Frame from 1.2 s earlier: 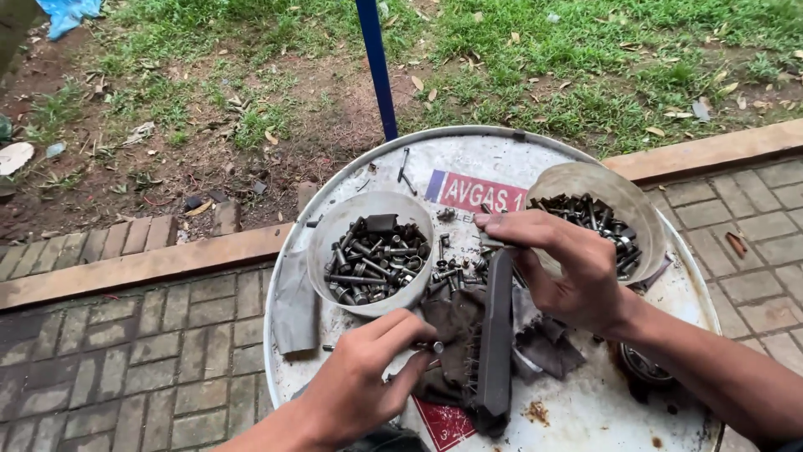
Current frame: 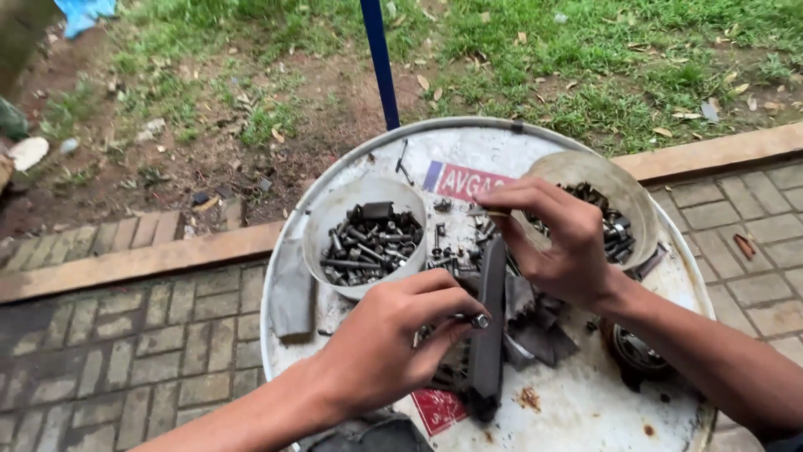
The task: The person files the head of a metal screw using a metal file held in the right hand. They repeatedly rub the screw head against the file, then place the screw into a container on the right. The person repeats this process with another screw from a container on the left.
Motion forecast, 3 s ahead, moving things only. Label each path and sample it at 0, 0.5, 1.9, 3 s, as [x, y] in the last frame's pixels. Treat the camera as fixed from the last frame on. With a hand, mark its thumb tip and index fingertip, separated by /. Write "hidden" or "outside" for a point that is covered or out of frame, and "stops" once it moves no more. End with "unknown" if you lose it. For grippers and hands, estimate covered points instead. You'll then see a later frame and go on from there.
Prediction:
metal screw: [478, 321] [461, 288] [493, 280] hidden
small flat gray abrasive file: [489, 210] [488, 211] [483, 219] [474, 223]
left hand: [471, 324]/[484, 318] [460, 294]/[466, 289] [490, 284]/[494, 278] [491, 281]/[501, 272]
right hand: [496, 217]/[483, 203] [502, 226]/[488, 206] [496, 226]/[482, 205] [489, 228]/[473, 218]

